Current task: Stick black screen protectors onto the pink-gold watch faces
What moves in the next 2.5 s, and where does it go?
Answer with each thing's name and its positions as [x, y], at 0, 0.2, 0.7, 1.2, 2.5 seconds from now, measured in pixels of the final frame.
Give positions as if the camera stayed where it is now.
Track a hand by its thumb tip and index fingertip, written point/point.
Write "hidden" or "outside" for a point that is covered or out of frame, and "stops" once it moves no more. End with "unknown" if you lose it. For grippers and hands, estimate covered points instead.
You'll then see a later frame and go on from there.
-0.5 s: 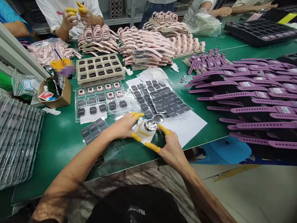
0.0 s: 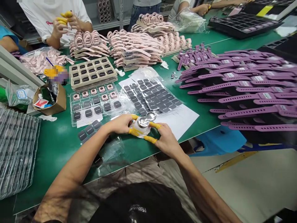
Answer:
pump bottle with metal flip lid: [141, 126] [141, 125] [141, 125] [141, 125] [148, 126]
left hand: [135, 129]/[135, 119] [135, 135]/[141, 121] [130, 135]/[138, 121] [129, 132]/[136, 120] [145, 132]/[142, 124]
right hand: [145, 137]/[145, 124] [145, 142]/[148, 123] [145, 136]/[147, 125] [146, 133]/[145, 131] unknown

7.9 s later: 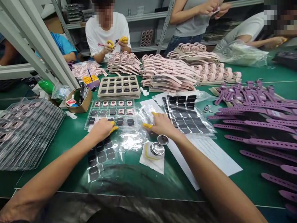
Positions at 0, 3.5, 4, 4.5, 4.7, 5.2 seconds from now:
left hand: [115, 129]/[111, 131] [112, 149]/[115, 130] [109, 151]/[114, 131] stops
right hand: [143, 125]/[146, 116] [121, 166]/[117, 149] [119, 133]/[125, 131] [123, 131]/[130, 127] [123, 131]/[129, 128] [122, 133]/[124, 133]

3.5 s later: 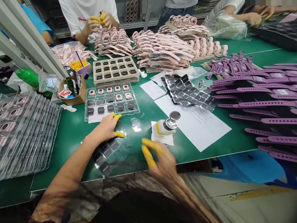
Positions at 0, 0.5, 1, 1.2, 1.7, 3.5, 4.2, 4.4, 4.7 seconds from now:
small clear sheet of black screen protectors: [107, 154] [107, 154] [107, 154] [107, 154] [107, 154] [102, 146] [113, 143] [119, 142] [117, 135]
left hand: [123, 136]/[121, 117] [120, 138]/[121, 119] [121, 139]/[120, 119] [121, 139]/[121, 120] [122, 138]/[121, 120] [97, 139]/[98, 136] [118, 128]/[117, 122] [126, 126]/[125, 117] [154, 137]/[153, 122]
right hand: [138, 149]/[131, 135] [128, 119]/[131, 116] [129, 117]/[136, 112] [130, 117]/[135, 113] [130, 118]/[131, 119] unknown

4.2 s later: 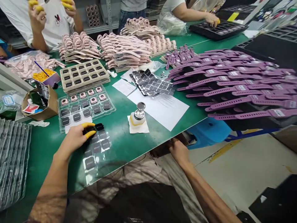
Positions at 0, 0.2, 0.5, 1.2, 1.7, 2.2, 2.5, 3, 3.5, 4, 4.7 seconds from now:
pump bottle with metal flip lid: [138, 118] [138, 118] [138, 118] [132, 86] [125, 95] [119, 93] stops
square white tissue pad: [138, 126] [138, 126] [138, 126] [128, 106] [120, 103] stops
small clear sheet of black screen protectors: [96, 147] [100, 144] [95, 138] stops
small white wiping cloth: [112, 74] [112, 74] [112, 74] [112, 74] [112, 74] [112, 74] [112, 74] [111, 70] [99, 119] [103, 130] [109, 121]
left hand: [96, 131]/[95, 126] [103, 127]/[101, 119] [132, 130]/[129, 117] [127, 111]/[119, 103] [103, 114]/[98, 106] [88, 121]/[89, 119] [87, 120]/[89, 120] [88, 121]/[91, 119] [93, 120]/[95, 113] [104, 122]/[103, 127] [93, 103]/[95, 104]
right hand: [164, 145]/[162, 145] [160, 152]/[162, 150] [142, 130]/[145, 113] [127, 97]/[129, 83] [122, 103]/[122, 94] [116, 102]/[117, 95] [125, 90]/[124, 83] [109, 67]/[109, 68] [97, 119]/[101, 118] [99, 128]/[98, 126] [102, 121]/[102, 123]

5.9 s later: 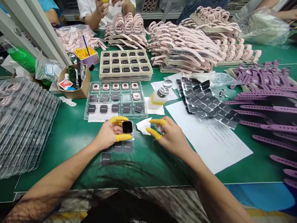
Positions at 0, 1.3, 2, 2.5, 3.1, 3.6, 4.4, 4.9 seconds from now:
small white wiping cloth: [144, 126] [134, 131] [150, 122] [143, 122] stops
pink-gold watch face: [127, 127] [129, 129] [129, 128] [124, 124] [121, 121] [124, 124] [130, 131] [129, 130]
single black screen protector: hidden hidden hidden hidden [125, 141] [136, 161] [129, 130] [129, 130]
left hand: [131, 140]/[127, 122] [133, 140]/[129, 124] [133, 137]/[128, 124] [132, 135]/[124, 120] [126, 128]/[123, 119] [129, 134]/[124, 119] [131, 139]/[130, 126] [131, 138]/[130, 125]
right hand: [146, 130]/[146, 125] [130, 126]/[132, 128] [145, 118]/[147, 120] [129, 146]/[127, 136] [127, 136]/[127, 135] [136, 146]/[136, 149] [127, 129]/[132, 126] unknown

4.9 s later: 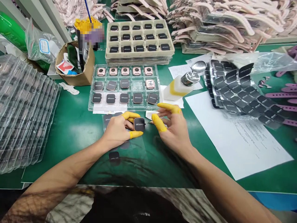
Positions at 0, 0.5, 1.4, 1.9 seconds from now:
small clear sheet of black screen protectors: [122, 142] [122, 142] [125, 137] [137, 145]
pink-gold watch face: [139, 125] [128, 109] hidden hidden
single black screen protector: [139, 125] [128, 108] hidden hidden
left hand: [142, 135]/[140, 119] [141, 118]/[132, 102] [151, 84]/[149, 82] [152, 90]/[151, 88]

